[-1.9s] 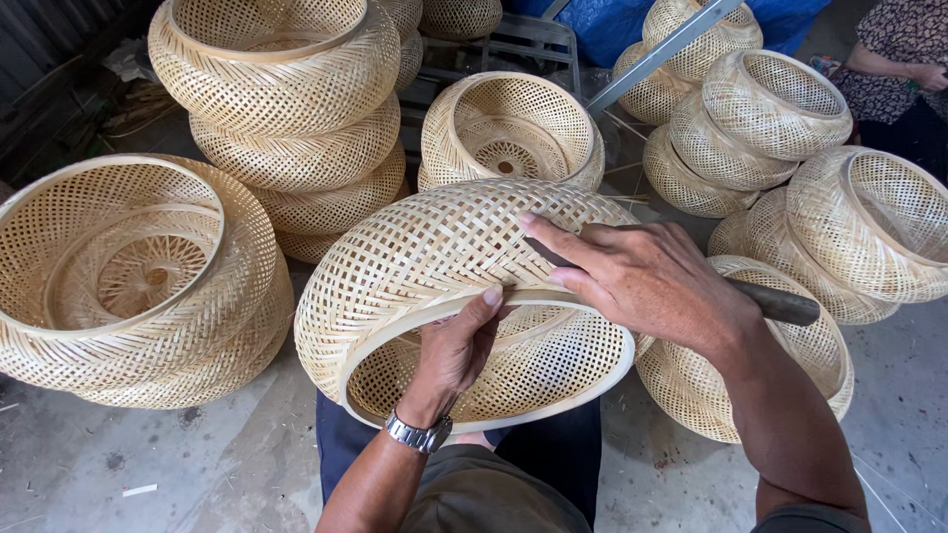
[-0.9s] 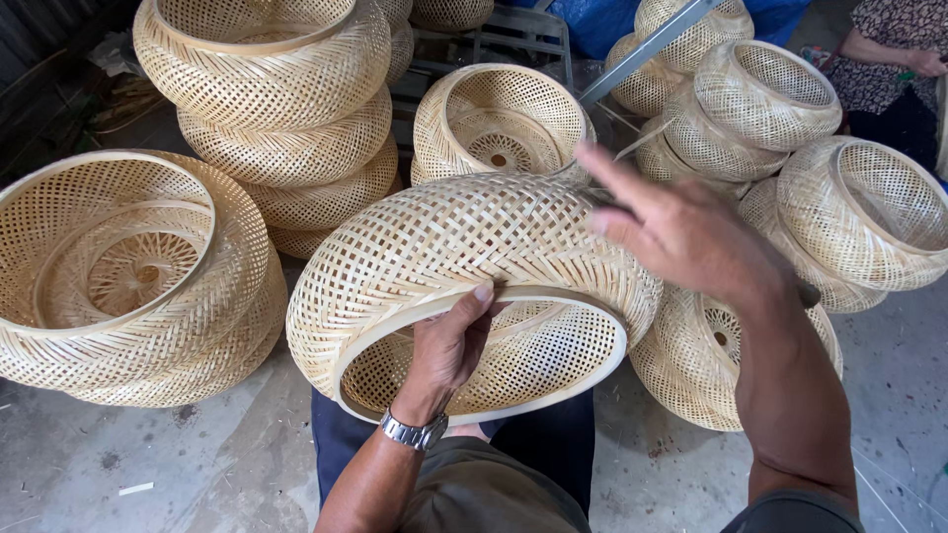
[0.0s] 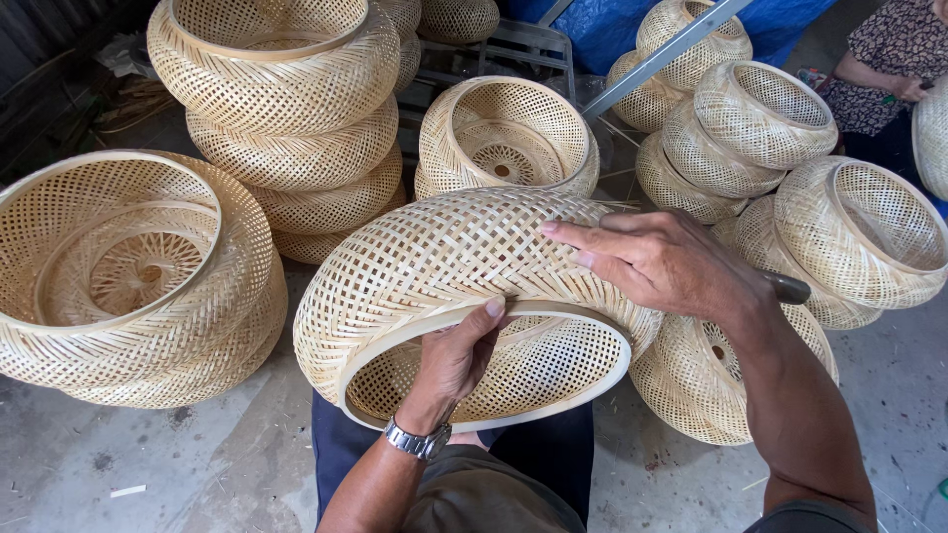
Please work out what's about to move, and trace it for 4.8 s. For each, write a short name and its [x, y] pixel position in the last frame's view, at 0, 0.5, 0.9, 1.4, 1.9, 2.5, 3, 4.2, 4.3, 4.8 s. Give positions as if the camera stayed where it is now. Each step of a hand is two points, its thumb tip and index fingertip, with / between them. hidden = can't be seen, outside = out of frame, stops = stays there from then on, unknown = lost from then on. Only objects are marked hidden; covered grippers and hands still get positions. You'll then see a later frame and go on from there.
woven bamboo basket: [477, 308] [481, 310] [484, 312] [484, 313] [482, 308] [481, 296] [456, 266] [403, 241] [406, 241] [417, 257]
knife with wooden handle: [689, 266] [687, 249] [667, 243] [695, 243] [723, 238] [654, 212] [654, 246] [699, 208] [703, 210] [664, 192]
left hand: [491, 306]/[491, 283] [489, 311]/[490, 290] [492, 316]/[490, 292] [491, 318]/[490, 289] [492, 302]/[496, 282] [445, 283]/[449, 270] [437, 186]/[443, 175] [417, 204]/[423, 184] [436, 209]/[442, 188] [464, 239]/[468, 221]
right hand: [583, 264]/[551, 233] [593, 212]/[569, 183] [604, 241]/[573, 185] [589, 243]/[547, 215] [625, 181]/[605, 136] [565, 198]/[588, 144] [604, 191]/[606, 175] [645, 174]/[665, 113] [658, 167]/[698, 98] [587, 163]/[561, 117]

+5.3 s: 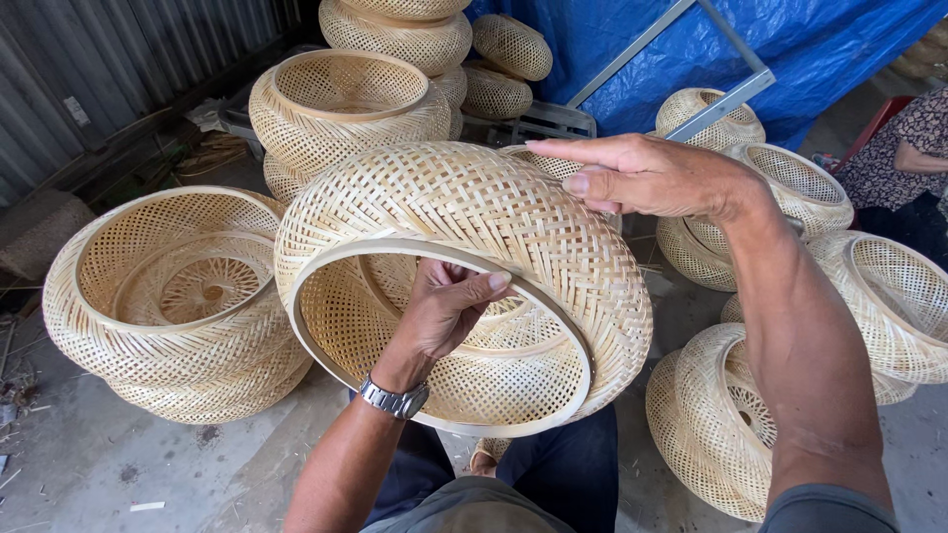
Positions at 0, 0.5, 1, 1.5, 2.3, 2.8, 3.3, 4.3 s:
woven bamboo basket: [462, 289] [461, 289] [458, 286] [461, 285] [448, 278] [433, 271] [426, 271] [408, 270]
knife with wooden handle: [689, 200] [672, 173] [668, 159] [663, 192] [686, 307] [662, 321] [644, 273] [571, 388]
left hand: [498, 277]/[503, 261] [490, 276]/[495, 266] [475, 265]/[482, 249] [485, 263]/[493, 243] [433, 236]/[433, 214] [395, 224]/[392, 218] [371, 224]/[370, 218] [337, 206]/[349, 208]
right hand: [571, 190]/[535, 147] [575, 137]/[558, 107] [575, 122]/[572, 44] [537, 168]/[508, 138] [660, 268]/[648, 224] [612, 285]/[604, 224] [582, 257]/[561, 194] [536, 330]/[532, 307]

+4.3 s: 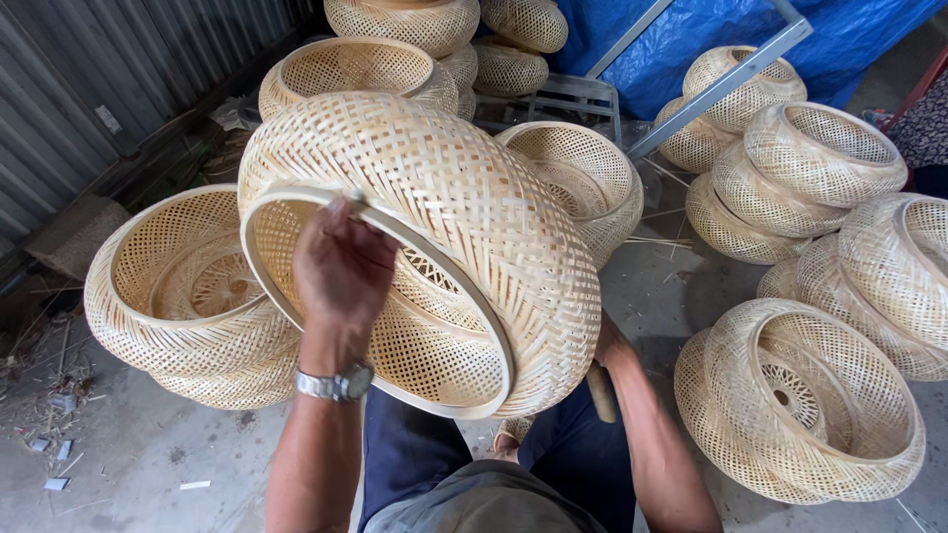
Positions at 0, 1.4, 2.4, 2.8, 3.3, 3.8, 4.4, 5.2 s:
woven bamboo basket: [421, 255] [452, 238] [407, 231] [399, 235] [390, 236] [397, 234] [400, 227] [385, 232]
knife with wooden handle: [595, 370] [646, 371] [591, 369] [578, 352] [575, 344] [584, 342] [599, 341] [603, 323]
left hand: [338, 194]/[351, 195] [492, 217]/[470, 165] [483, 237]/[471, 220] [484, 242]/[471, 221] [480, 240]/[467, 214] [481, 233]/[470, 209] [465, 208]/[455, 195] [424, 217]/[414, 194]
right hand: [558, 311]/[554, 287] [635, 328]/[637, 288] [551, 329]/[579, 264] [530, 313]/[563, 246] [529, 303]/[537, 252] [534, 299]/[541, 254] [582, 268]/[589, 224] [545, 296]/[553, 229]

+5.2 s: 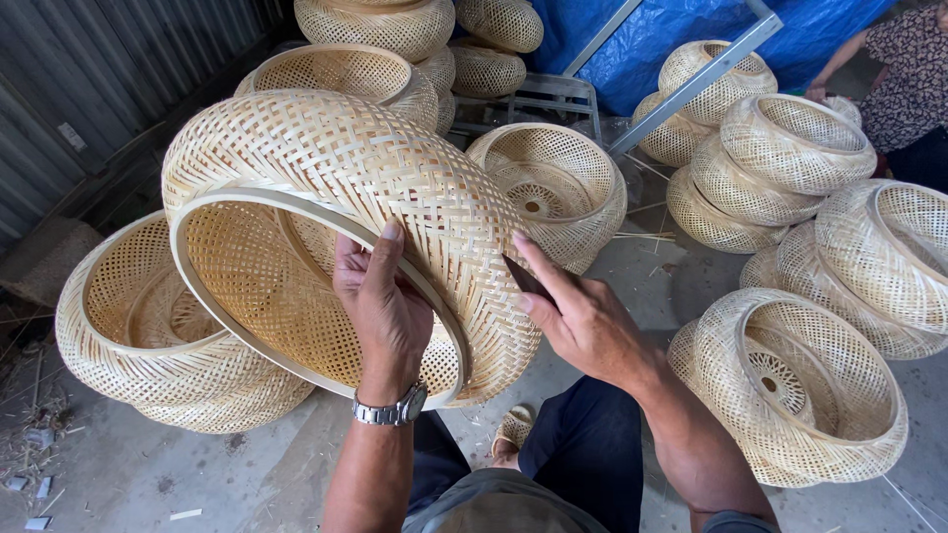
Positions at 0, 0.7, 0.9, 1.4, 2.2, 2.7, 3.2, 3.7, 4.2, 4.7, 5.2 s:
woven bamboo basket: [353, 247] [338, 246] [346, 249] [365, 250] [368, 252] [376, 254] [378, 253] [393, 256] [430, 244] [434, 226] [422, 225]
knife with wooden handle: [578, 323] [566, 330] [566, 326] [580, 315] [603, 292] [569, 285] [583, 285] [618, 262] [560, 379] [598, 357] [560, 337]
left hand: [391, 229]/[379, 206] [394, 230]/[383, 210] [393, 230]/[386, 212] [396, 222]/[392, 206] [350, 204]/[354, 187] [366, 205]/[369, 186] [364, 200]/[371, 186] [363, 172]/[367, 186] [438, 178]/[451, 184] [469, 229]/[467, 214] [466, 240]/[468, 222]
right hand: [519, 300]/[521, 232] [501, 294]/[495, 237] [511, 295]/[495, 251] [530, 291]/[503, 253] [547, 270]/[540, 204] [504, 298]/[462, 246] [495, 301]/[456, 267] [564, 217]/[573, 182] [544, 315]/[522, 316] [562, 324]/[566, 296] [517, 311]/[522, 282]

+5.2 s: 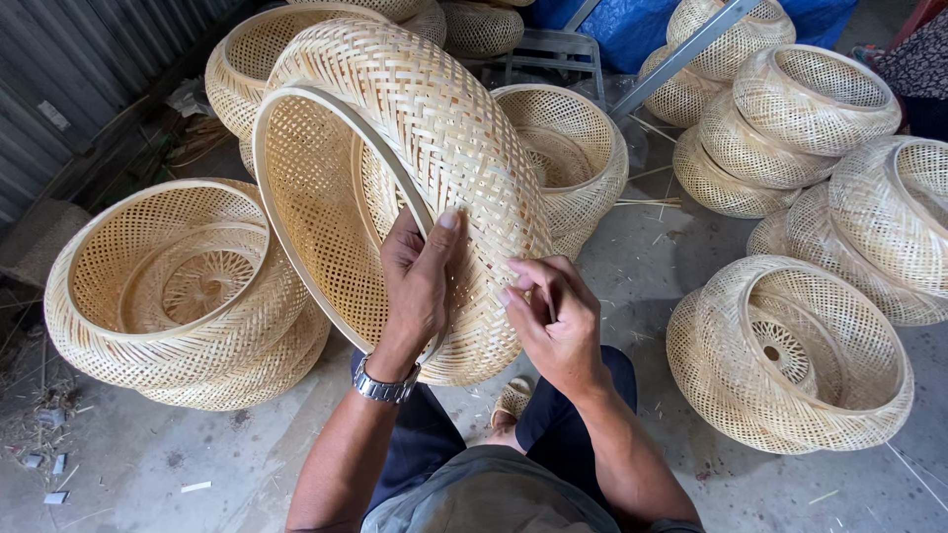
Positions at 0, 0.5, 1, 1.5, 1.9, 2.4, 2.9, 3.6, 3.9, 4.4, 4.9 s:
woven bamboo basket: [403, 201] [396, 203] [395, 210] stops
knife with wooden handle: [552, 318] [547, 323] [617, 279] [596, 224] [624, 240] [644, 227] [659, 194] [666, 171] [677, 169] [644, 184] [635, 193]
left hand: [451, 217]/[453, 197] [455, 223]/[447, 199] [454, 239]/[438, 212] [472, 247]/[454, 219] [482, 245]/[462, 222] [494, 248]/[473, 219] [481, 248]/[465, 219] [488, 252]/[467, 212] [486, 250]/[465, 212] [484, 253]/[465, 215] [489, 253]/[470, 219]
right hand: [508, 291]/[511, 261] [498, 299]/[501, 266] [566, 250]/[558, 184] [514, 226]/[492, 147] [520, 228]/[494, 180] [555, 194]/[535, 151] [557, 207]/[522, 129] [532, 211]/[478, 145] [534, 215]/[480, 165] [523, 191]/[479, 160] [539, 189]/[515, 122]

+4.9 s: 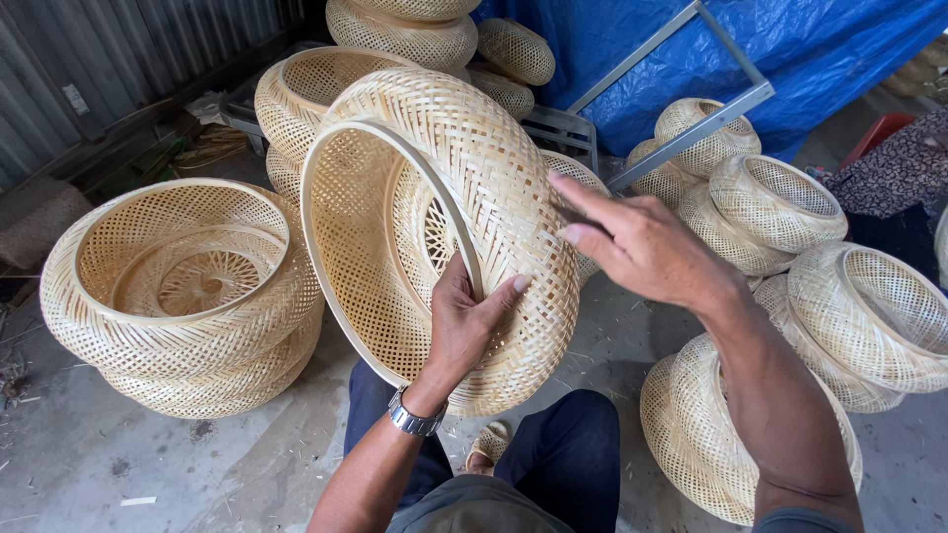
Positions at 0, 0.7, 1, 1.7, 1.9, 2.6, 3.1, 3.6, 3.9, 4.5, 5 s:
woven bamboo basket: [440, 240] [443, 241] [442, 230] [535, 214] [560, 204] [528, 229] [521, 239] [488, 240] [482, 244] [475, 243] [459, 247]
knife with wooden handle: [652, 249] [589, 371] [528, 446] [505, 425] [512, 414] [522, 444] [596, 396] [540, 392] [539, 381] [543, 391] [558, 400]
left hand: [521, 283]/[504, 253] [486, 259]/[486, 257] [461, 205]/[477, 232] [497, 260]/[502, 232] [489, 281]/[496, 247] [430, 243]/[453, 257] [430, 276]/[448, 287] [428, 298]/[448, 306] [426, 306]/[446, 311] [430, 308]/[446, 315] [416, 304]/[435, 307]
right hand: [572, 234]/[557, 178] [576, 308]/[564, 313] [508, 372]/[499, 393] [529, 311]/[500, 299] [542, 310]/[518, 293] [532, 369]/[512, 384] [611, 346]/[603, 321] [509, 371]/[536, 318] [509, 362]/[537, 311] [509, 361]/[522, 314] [535, 350]/[540, 309]

